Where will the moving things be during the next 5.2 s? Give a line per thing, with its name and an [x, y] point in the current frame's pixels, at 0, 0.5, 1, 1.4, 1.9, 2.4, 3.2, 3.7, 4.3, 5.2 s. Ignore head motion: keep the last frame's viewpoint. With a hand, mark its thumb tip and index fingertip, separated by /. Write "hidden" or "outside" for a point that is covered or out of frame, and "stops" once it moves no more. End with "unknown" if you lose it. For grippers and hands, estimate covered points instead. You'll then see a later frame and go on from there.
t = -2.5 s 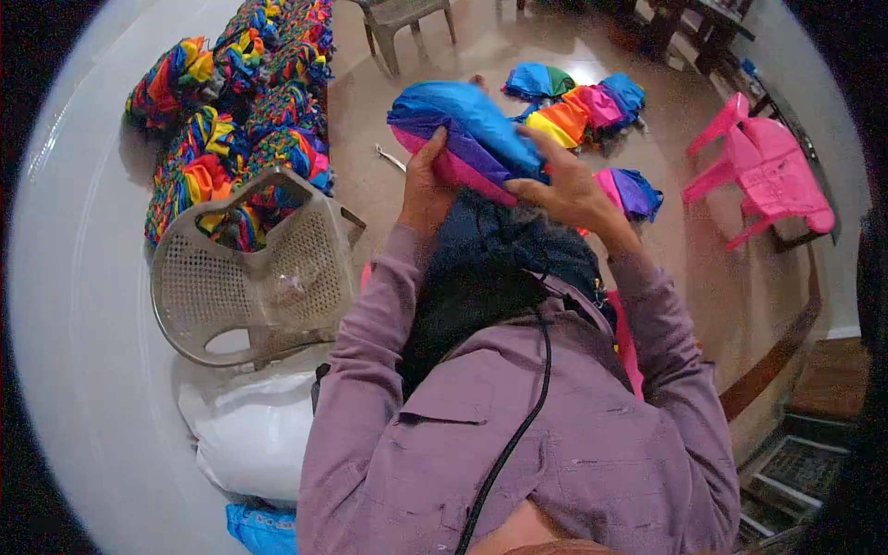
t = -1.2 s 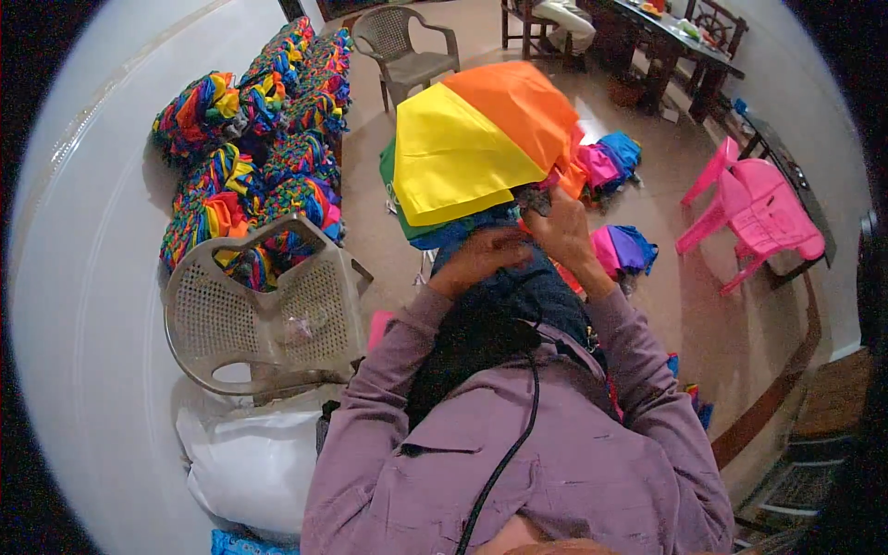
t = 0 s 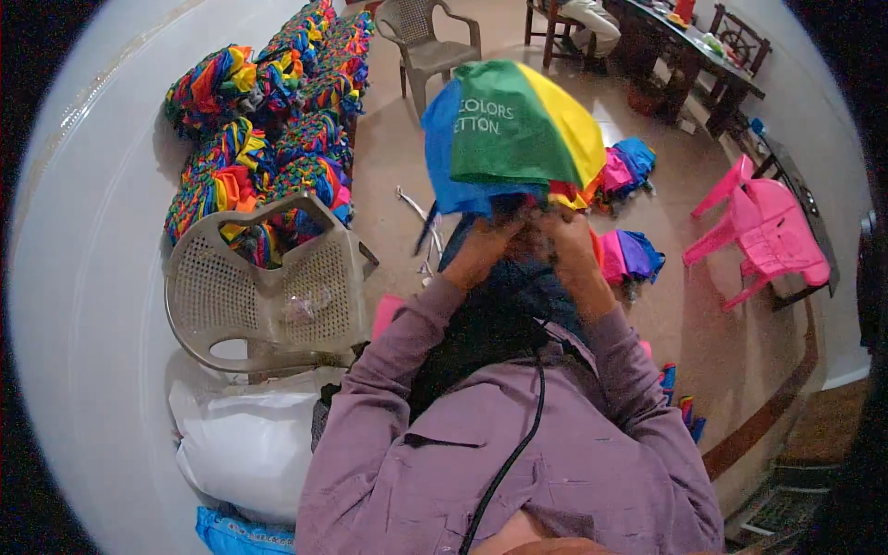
rainbow folding umbrella: [511, 139] [515, 137] [498, 153] [458, 151] [449, 155] [459, 159] [457, 190] [476, 193] [550, 168] [540, 239]
left hand: [523, 214]/[532, 219] [526, 212]/[528, 212] [526, 209]/[538, 203] [495, 233]/[495, 210] [494, 229]/[484, 198] [484, 199]/[480, 174] unknown
right hand: [534, 214]/[532, 214] [543, 210]/[536, 214] [550, 231]/[536, 243] [505, 234]/[504, 241] [443, 262]/[433, 233] [501, 157]/[528, 94] [459, 186]/[492, 120] [469, 173]/[487, 135] [558, 136]/[563, 110] [526, 231]/[509, 195]

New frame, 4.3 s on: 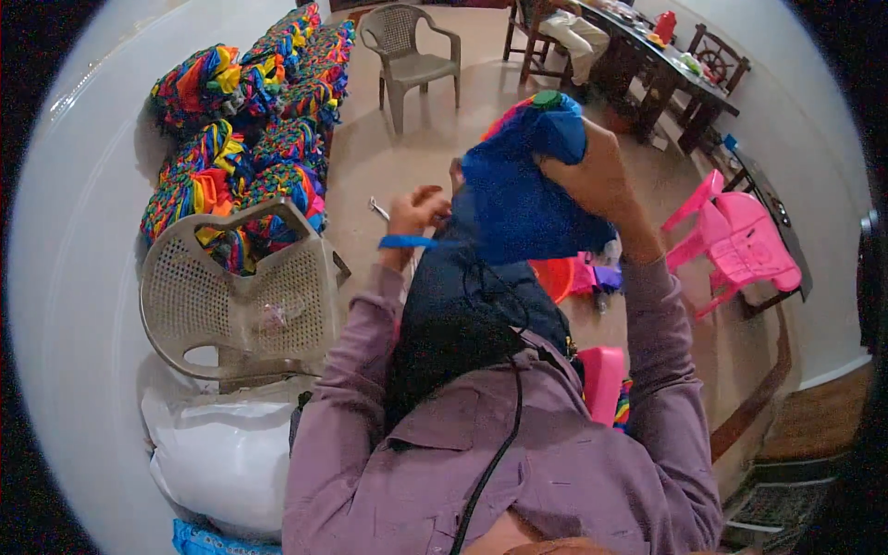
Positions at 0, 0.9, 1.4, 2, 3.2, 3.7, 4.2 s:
rainbow folding umbrella: [530, 183] [517, 250] [526, 254] [515, 260] [510, 248] [513, 241] [534, 227]
left hand: [449, 202]/[446, 192] [505, 239]/[496, 182] [509, 230]/[504, 212] [501, 219]/[505, 215] [486, 205]/[489, 205] [493, 208]/[495, 207] [510, 221]/[498, 169]
right hand: [539, 153]/[545, 128] [504, 243]/[489, 208] [507, 241]/[493, 203] [498, 233]/[504, 172] [535, 256]/[518, 197] [533, 251]/[517, 207] [548, 223]/[541, 192]

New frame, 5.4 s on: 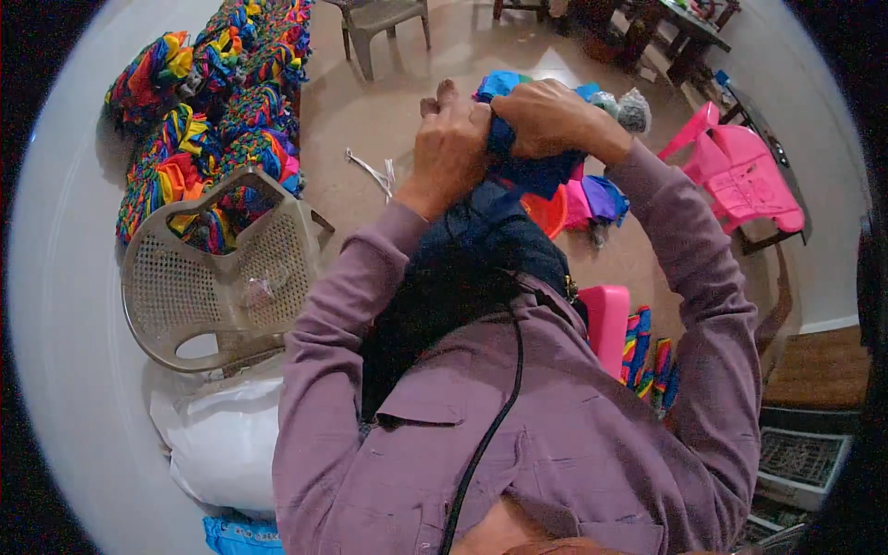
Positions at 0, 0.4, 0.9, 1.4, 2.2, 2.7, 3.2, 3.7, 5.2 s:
rainbow folding umbrella: [524, 142] [525, 136] [526, 141] [519, 140] [513, 143] [523, 153] [516, 152] [514, 147] [501, 176]
left hand: [491, 138]/[476, 111] [497, 152]/[482, 114] [514, 143]/[496, 112] [507, 164]/[486, 138] [501, 160]/[480, 136] [497, 154]/[491, 128] [506, 170]/[490, 147] [506, 157]/[489, 133] [477, 187]/[465, 170]
right hand: [520, 142]/[513, 118] [520, 133]/[513, 112] [532, 147]/[529, 117] [523, 134]/[518, 116] [513, 145]/[511, 118] [526, 177]/[521, 143] [524, 161]/[519, 129] [527, 163]/[524, 132] [500, 178]/[501, 166]

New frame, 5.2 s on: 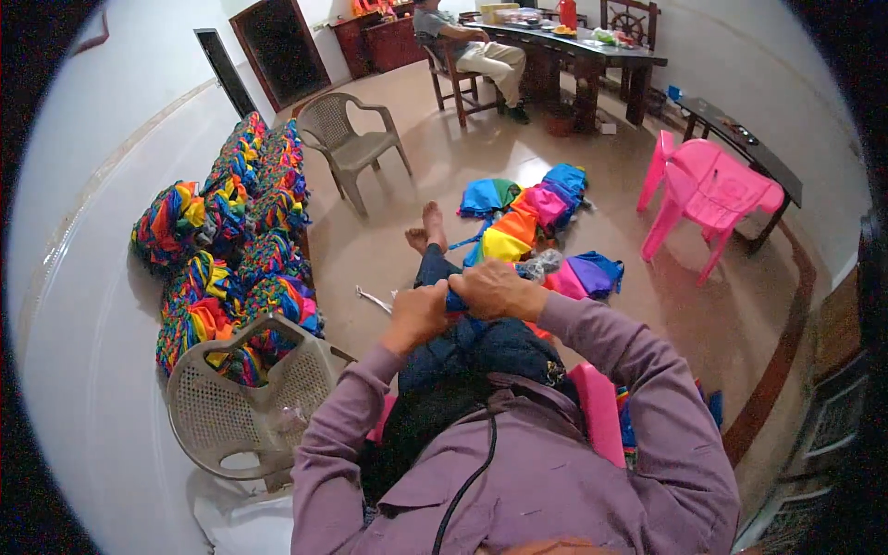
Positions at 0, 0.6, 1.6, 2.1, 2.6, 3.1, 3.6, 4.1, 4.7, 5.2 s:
rainbow folding umbrella: [469, 294] [458, 309] [461, 283] [438, 304] [451, 300] [444, 313] [446, 316] [447, 317] [439, 322] [442, 328]
left hand: [452, 309]/[439, 297] [442, 313]/[436, 306] [449, 273]/[420, 216] [415, 235]/[420, 235] [428, 237]/[433, 248] [420, 245]/[427, 257] [420, 245]/[429, 254] [419, 247]/[426, 257] [410, 254]/[420, 263] [411, 257]/[419, 266]
right hand: [467, 297]/[466, 286] [465, 315]/[466, 299] [465, 322]/[450, 295] [436, 327]/[413, 300] [443, 324]/[432, 304] [431, 337]/[427, 313] [445, 337]/[428, 328] [442, 335]/[437, 321] [432, 333]/[440, 326] [460, 301]/[459, 315]

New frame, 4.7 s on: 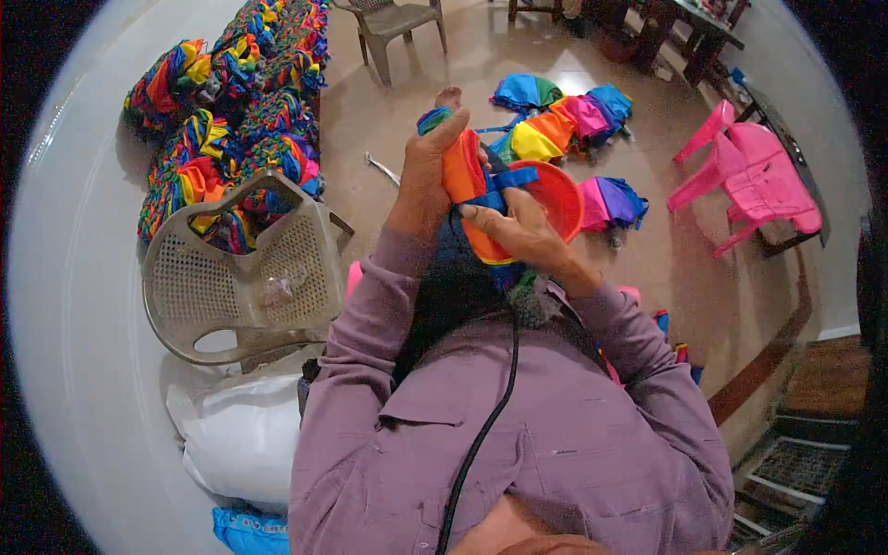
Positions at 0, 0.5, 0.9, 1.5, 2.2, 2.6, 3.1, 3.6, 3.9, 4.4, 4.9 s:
rainbow folding umbrella: [476, 198] [476, 206] [476, 205] [473, 200] [458, 181] [467, 176] [475, 204] [483, 195] [490, 198] [532, 188] [531, 182]
left hand: [461, 114]/[468, 127] [461, 117]/[465, 131] [461, 117]/[466, 133] [447, 116]/[456, 131] [425, 113]/[431, 122] [434, 114]/[445, 121] [431, 122]/[451, 130] [436, 122]/[453, 130] [452, 127]/[456, 133] [423, 126]/[422, 130] [495, 139]/[497, 132]
right hand: [467, 210]/[473, 204] [504, 181]/[495, 198] [496, 197]/[488, 189] [473, 228]/[481, 185] [466, 222]/[474, 189] [480, 223]/[480, 191] [489, 236]/[474, 223] [496, 239]/[488, 210] [509, 243]/[501, 207] [548, 230]/[533, 203] [534, 218]/[533, 205]

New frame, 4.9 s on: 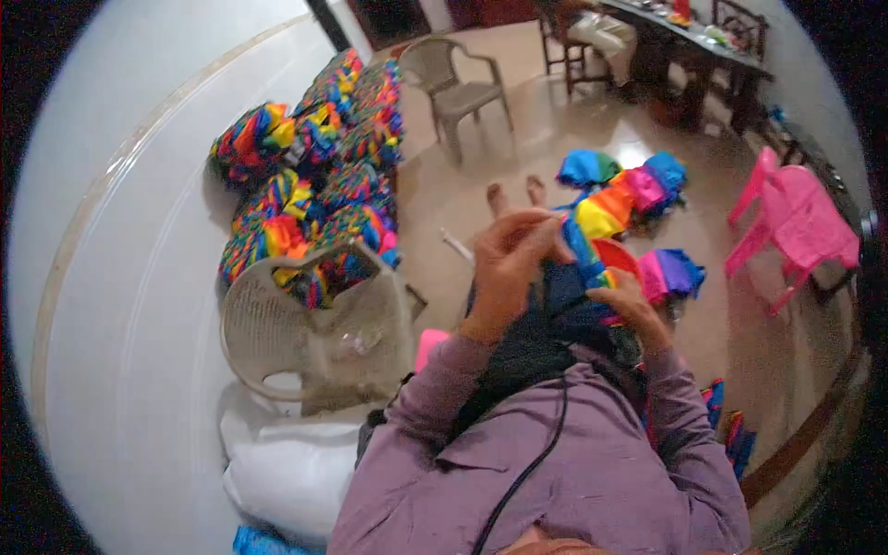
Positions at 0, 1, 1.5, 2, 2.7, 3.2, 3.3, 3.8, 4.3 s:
rainbow folding umbrella: [590, 261] [574, 268] [574, 266] [572, 264] [575, 264] [572, 263] [574, 264] stops
left hand: [549, 227]/[552, 220] outside outside outside outside outside outside outside outside

